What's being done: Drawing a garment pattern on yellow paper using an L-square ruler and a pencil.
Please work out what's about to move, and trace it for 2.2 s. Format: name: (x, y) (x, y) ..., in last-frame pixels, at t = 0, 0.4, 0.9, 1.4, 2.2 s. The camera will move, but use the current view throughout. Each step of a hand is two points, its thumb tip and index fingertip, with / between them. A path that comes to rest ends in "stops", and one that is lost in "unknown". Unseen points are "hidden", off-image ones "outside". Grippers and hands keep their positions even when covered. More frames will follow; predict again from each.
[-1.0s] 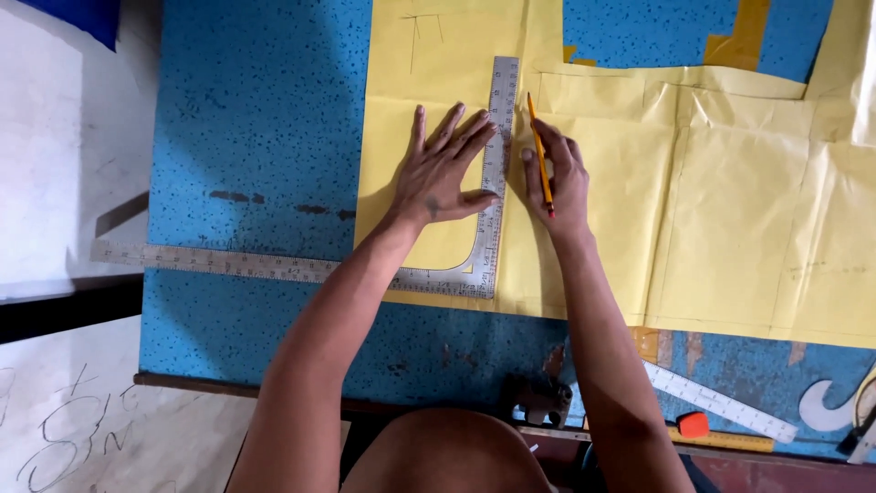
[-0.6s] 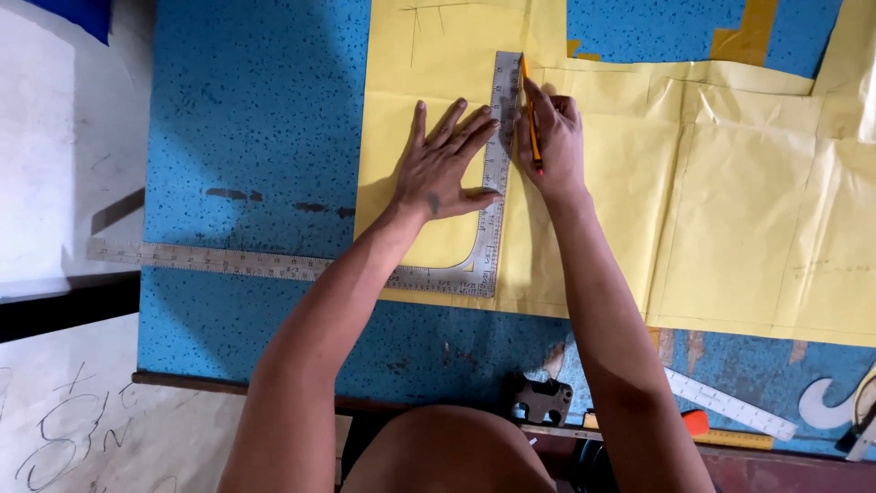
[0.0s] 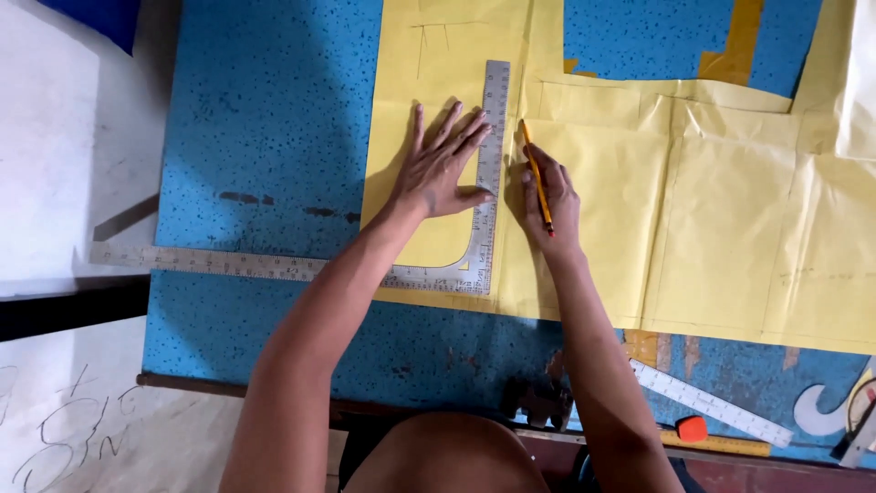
orange pencil: (538, 178) (525, 149) (518, 149) (518, 149) (514, 121)
right hand: (530, 170)/(530, 142) (514, 143)/(519, 115) (508, 143)/(510, 116) (508, 143)/(511, 120) (503, 122)/(508, 90)

